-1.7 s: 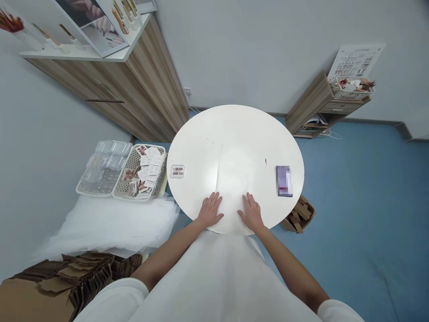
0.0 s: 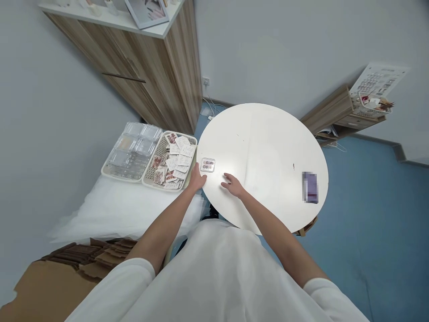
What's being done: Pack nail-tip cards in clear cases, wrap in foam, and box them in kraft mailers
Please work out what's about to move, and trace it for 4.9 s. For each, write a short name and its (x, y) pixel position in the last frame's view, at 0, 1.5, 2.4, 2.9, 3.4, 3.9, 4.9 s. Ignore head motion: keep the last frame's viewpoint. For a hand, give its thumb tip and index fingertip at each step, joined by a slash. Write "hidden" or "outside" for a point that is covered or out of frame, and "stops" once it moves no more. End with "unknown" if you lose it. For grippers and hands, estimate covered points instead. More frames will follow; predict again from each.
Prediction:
white translucent foam sheet: (261, 172) (261, 172) (261, 179) (261, 180) (259, 176) (258, 175) (259, 186)
small clear case with nail tips: (208, 165) (270, 199) (269, 201) (269, 201) (269, 201) (268, 204) (271, 217)
left hand: (204, 176)/(198, 163) (258, 210)/(260, 198) (252, 223)/(254, 211) (244, 209)/(250, 207) (244, 201)/(244, 202) (245, 201)/(253, 197) (258, 218)/(258, 213)
right hand: (222, 183)/(224, 173) (270, 210)/(267, 200) (267, 214)/(265, 216) (278, 220)/(273, 215) (278, 206)/(278, 210) (274, 204)/(269, 200) (270, 220)/(268, 217)

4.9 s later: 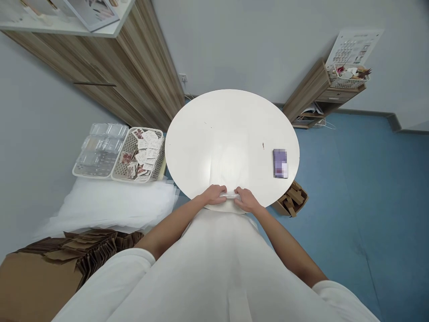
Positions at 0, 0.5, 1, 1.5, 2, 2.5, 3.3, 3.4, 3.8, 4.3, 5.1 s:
small clear case with nail tips: (230, 194) (228, 186) (229, 184) hidden hidden hidden hidden hidden hidden hidden hidden
left hand: (224, 198)/(226, 195) (219, 186)/(218, 186) (213, 185)/(210, 185) (225, 196)/(229, 184) (225, 196)/(226, 191) (215, 181)/(211, 185) (223, 193)/(226, 179) (223, 195)/(226, 183) (223, 194)/(223, 189) (212, 182)/(208, 186) (221, 193)/(225, 180)
right hand: (236, 199)/(235, 197) (238, 183)/(236, 181) (245, 182)/(244, 180) (234, 195)/(232, 187) (234, 198)/(234, 193) (238, 179)/(238, 179) (235, 190)/(231, 182) (235, 194)/(231, 186) (234, 196)/(232, 192) (239, 179)/(239, 177) (233, 192)/(229, 183)

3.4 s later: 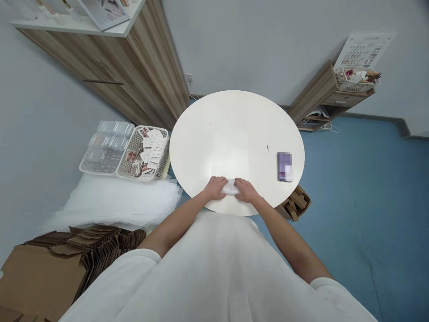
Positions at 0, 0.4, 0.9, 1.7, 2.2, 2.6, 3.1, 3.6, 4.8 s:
left hand: (225, 196)/(229, 184) (226, 196)/(226, 191) (216, 182)/(211, 186) (224, 195)/(229, 181) (223, 200)/(226, 192) (217, 183)/(214, 186) (211, 181)/(209, 178) (225, 195)/(229, 185) (232, 204)/(237, 186)
right hand: (237, 196)/(234, 187) (237, 198)/(235, 194) (243, 181)/(242, 179) (236, 194)/(232, 185) (235, 200)/(233, 195) (238, 185)/(238, 183) (245, 182)/(245, 179) (239, 187)/(245, 177) (238, 184)/(236, 180)

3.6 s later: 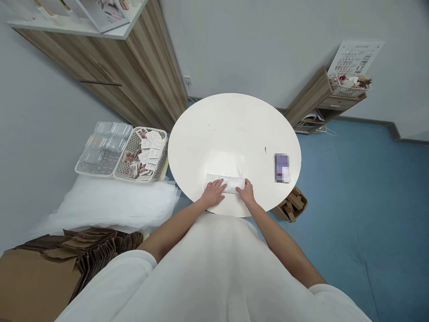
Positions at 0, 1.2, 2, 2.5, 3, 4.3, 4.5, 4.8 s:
left hand: (223, 196)/(227, 186) (231, 205)/(236, 187) (216, 186)/(207, 181) (222, 190)/(221, 190) (222, 191)/(224, 186) (219, 198)/(221, 196) (220, 189)/(219, 184) (220, 187)/(219, 183)
right hand: (237, 188)/(243, 178) (236, 185)/(234, 181) (232, 191)/(231, 181) (229, 192)/(227, 182) (225, 192)/(226, 183) (231, 196)/(229, 195) (230, 182)/(229, 188) (231, 181)/(233, 178)

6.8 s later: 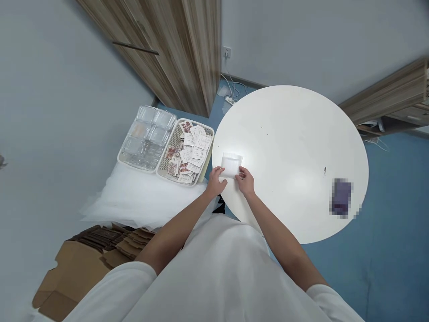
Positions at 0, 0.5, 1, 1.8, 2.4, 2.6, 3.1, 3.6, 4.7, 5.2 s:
white translucent foam sheet: (231, 166) (226, 159) stops
flat kraft cardboard mailer: (72, 279) (72, 279) (72, 279) (72, 279) (112, 263) (117, 260) (122, 258) (109, 267) (107, 272) (105, 271)
left hand: (224, 181)/(225, 169) (220, 175)/(219, 162) (222, 177)/(219, 164) (224, 234)/(223, 221) (112, 319)/(102, 307) outside/(92, 318) outside/(109, 312) outside/(119, 308) outside outside
right hand: (237, 176)/(239, 168) (231, 169)/(233, 162) (231, 174)/(232, 164) (233, 214)/(229, 206) (142, 303)/(130, 300) (123, 304)/(106, 299) (114, 267)/(126, 257) outside (101, 309)/(107, 281) (98, 311)/(84, 289)

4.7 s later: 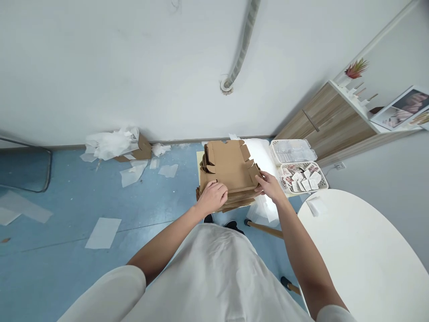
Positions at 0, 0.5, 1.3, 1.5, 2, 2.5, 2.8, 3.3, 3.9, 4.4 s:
flat kraft cardboard mailer: (229, 167) (238, 167) (311, 209) (330, 245) (332, 269) (330, 271) (325, 266) (318, 261) (325, 269) (319, 264)
left hand: (226, 192)/(227, 196) (219, 182)/(212, 165) (292, 211)/(289, 210) (318, 234)/(315, 234) (330, 253)/(329, 252) (325, 259)/(335, 251) (315, 279)/(325, 275) (316, 272)/(329, 269) (320, 275)/(339, 270) (310, 257)/(319, 237)
right hand: (257, 177)/(255, 172) (269, 177)/(270, 165) (355, 256)/(345, 245) (389, 312)/(371, 303) outside outside (364, 315)/(375, 320) (359, 294)/(355, 288) (358, 308)/(382, 314) (326, 300)/(349, 288)

